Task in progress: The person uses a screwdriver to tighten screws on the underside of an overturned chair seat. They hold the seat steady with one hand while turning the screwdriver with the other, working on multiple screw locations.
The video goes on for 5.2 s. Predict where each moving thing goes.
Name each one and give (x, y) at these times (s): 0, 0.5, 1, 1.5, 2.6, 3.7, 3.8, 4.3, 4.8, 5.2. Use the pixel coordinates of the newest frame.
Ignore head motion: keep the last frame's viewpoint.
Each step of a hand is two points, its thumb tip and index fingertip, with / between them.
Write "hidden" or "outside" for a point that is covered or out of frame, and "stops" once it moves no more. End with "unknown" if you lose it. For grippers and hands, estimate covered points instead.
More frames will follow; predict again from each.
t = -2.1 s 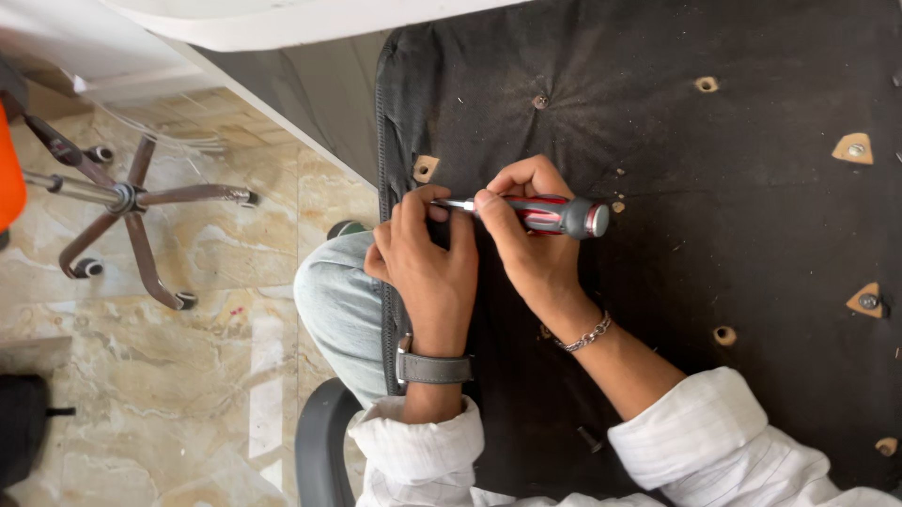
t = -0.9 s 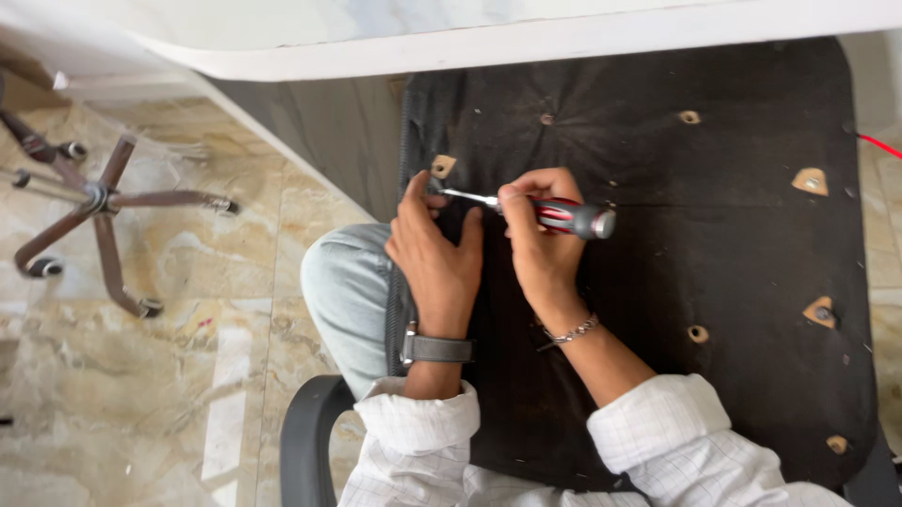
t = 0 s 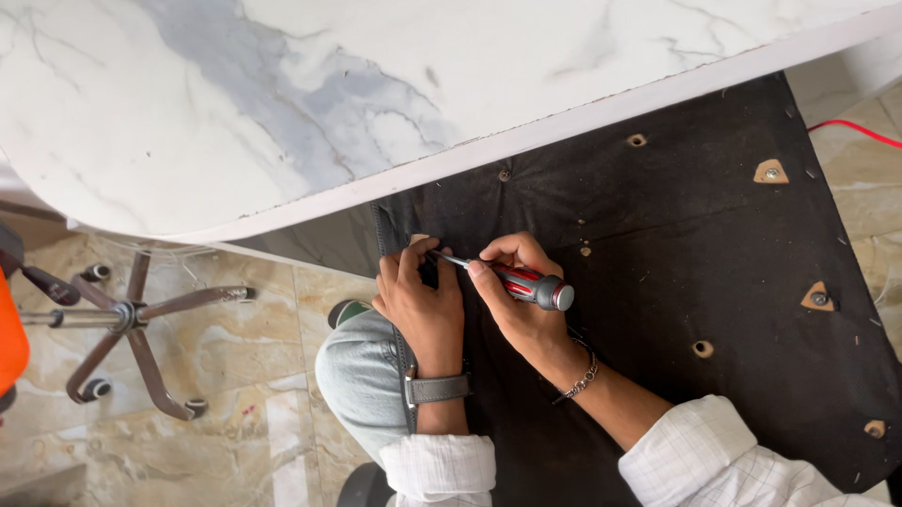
red and grey screwdriver: (513, 280) (513, 280) (518, 296) (517, 300) (799, 167) (748, 242) (724, 259) (571, 318) (525, 290) (549, 240)
black chair seat: (620, 307) (620, 307) (620, 307) (620, 307) (614, 302) (564, 377) (563, 377) (571, 363) (592, 396) (590, 381)
black screw: (431, 255) (431, 262) (438, 282) (420, 291) (416, 336) stops
left hand: (446, 257)/(433, 243) (447, 263)/(436, 247) (449, 272)/(446, 256) (447, 270)/(413, 255) (402, 270)/(377, 295) (478, 240)/(442, 210) (470, 232)/(435, 202) (385, 159)/(362, 144) (434, 190)/(394, 158) (448, 190)/(411, 159)
right hand: (471, 266)/(484, 262) (473, 266)/(486, 262) (475, 283)/(486, 283) (475, 288)/(487, 281) (768, 182)/(794, 144) (721, 250)/(741, 232) (702, 277)/(726, 258) (536, 342)/(558, 316) (489, 292)/(483, 269) (542, 216)/(530, 215)

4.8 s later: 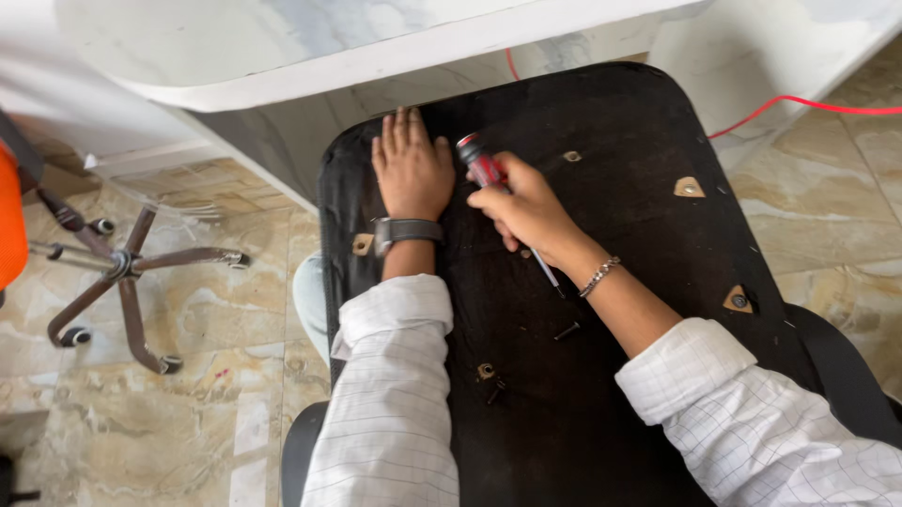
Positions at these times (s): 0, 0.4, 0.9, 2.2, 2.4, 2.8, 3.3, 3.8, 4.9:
red and grey screwdriver: (503, 200) (528, 161) (552, 161) (437, 180) (433, 188) (444, 189) (447, 188) (447, 184) (482, 161)
left hand: (439, 136)/(409, 105) (451, 138)/(423, 111) (446, 121)/(401, 94) (422, 137)/(433, 152) (404, 151)/(423, 162) (420, 146)/(438, 164) (425, 144)/(440, 165) (426, 142)/(441, 159) (474, 171)/(483, 181)
right hand: (472, 194)/(469, 180) (523, 132)/(515, 142) (555, 127)/(549, 136) (502, 136)/(521, 101) (498, 131)/(523, 86) (507, 116)/(529, 78) (508, 117)/(530, 77) (501, 123)/(529, 82) (481, 219)/(500, 229)

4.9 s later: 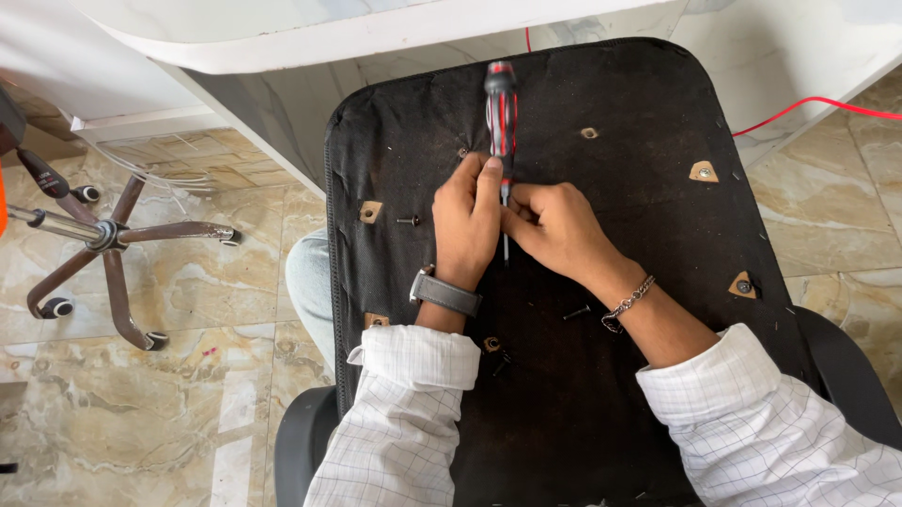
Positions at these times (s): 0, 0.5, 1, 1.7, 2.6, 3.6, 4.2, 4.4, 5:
red and grey screwdriver: (502, 148) (498, 143) (504, 142) (512, 127) (515, 132) (570, 156) (553, 162) (533, 136) (546, 145)
left hand: (494, 158)/(501, 170) (512, 164)/(508, 162) (519, 162)/(510, 157) (523, 153)/(506, 123) (525, 165)/(510, 139) (475, 175)/(448, 141) (488, 163)/(477, 147) (482, 152)/(476, 142) (492, 156)/(492, 144)
right hand: (496, 211)/(515, 223) (498, 201)/(506, 209) (500, 193)/(507, 209) (509, 179)/(507, 185) (508, 184)/(501, 183) (558, 151)/(577, 141) (521, 155)/(546, 148) (504, 133)/(528, 130) (525, 134)/(546, 130)

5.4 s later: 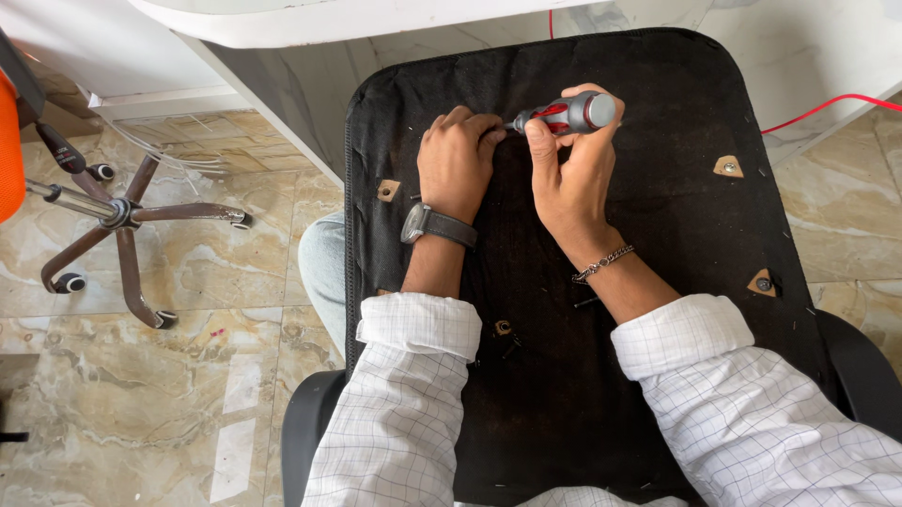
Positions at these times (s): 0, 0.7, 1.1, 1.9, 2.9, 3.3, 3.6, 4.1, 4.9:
red and grey screwdriver: (552, 120) (549, 120) (548, 120) (526, 96) (525, 79) (526, 76) (520, 77) (520, 86) (524, 79)
right hand: (529, 124)/(564, 101) (529, 123)/(558, 99) (528, 124)/(560, 95) (493, 105)/(528, 61) (504, 90)/(542, 65) (503, 93)/(538, 62) (502, 93)/(539, 53) (513, 100)/(523, 73) (494, 97)/(521, 86)

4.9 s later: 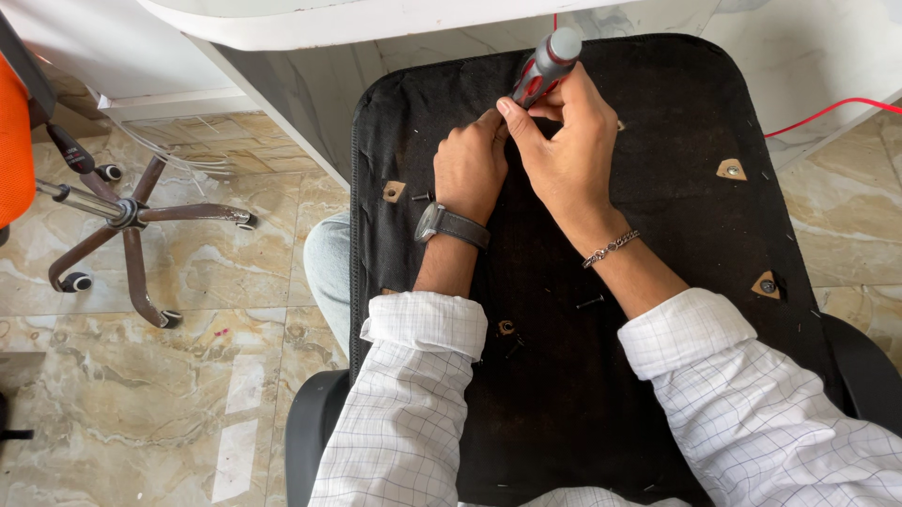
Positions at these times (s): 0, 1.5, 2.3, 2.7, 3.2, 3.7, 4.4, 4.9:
red and grey screwdriver: (531, 82) (515, 81) (513, 90) (515, 92) (516, 87) (527, 87) (515, 88) (516, 84)
left hand: (508, 119)/(503, 123) (495, 126)/(495, 128) stops
right hand: (502, 99)/(528, 88) (490, 107)/(519, 80) (494, 112)/(508, 86) (506, 116)/(510, 87) (487, 106)/(521, 88) (507, 111)/(519, 74) (500, 109)/(514, 68) (490, 103)/(516, 88)

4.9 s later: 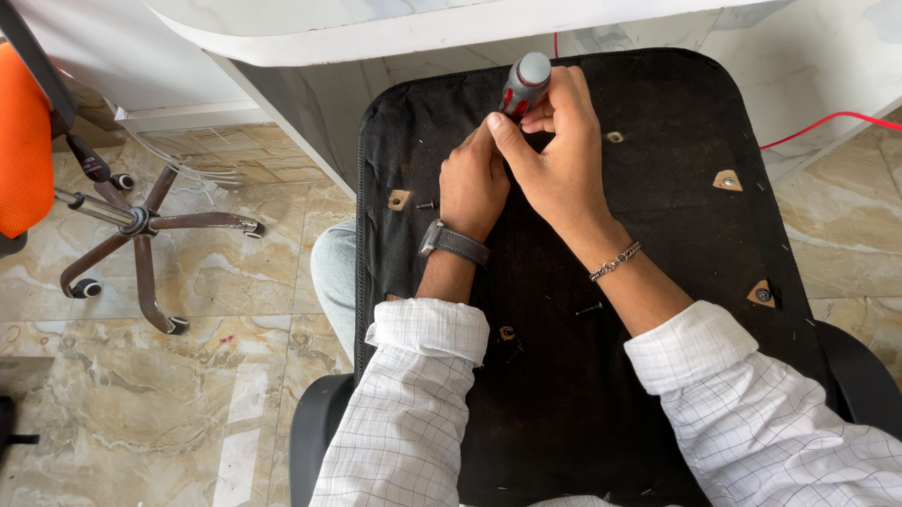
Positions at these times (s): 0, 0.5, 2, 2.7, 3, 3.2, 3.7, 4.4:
red and grey screwdriver: (516, 99) (519, 101) (510, 114) (516, 106) (519, 107) (513, 102) (516, 101) (501, 120)
right hand: (491, 117)/(516, 102) (503, 118)/(520, 93) (493, 125)/(519, 82) (497, 124)/(517, 108) (507, 127)/(519, 97) (495, 127)/(518, 99) (499, 122)/(520, 92) (492, 134)/(502, 110)

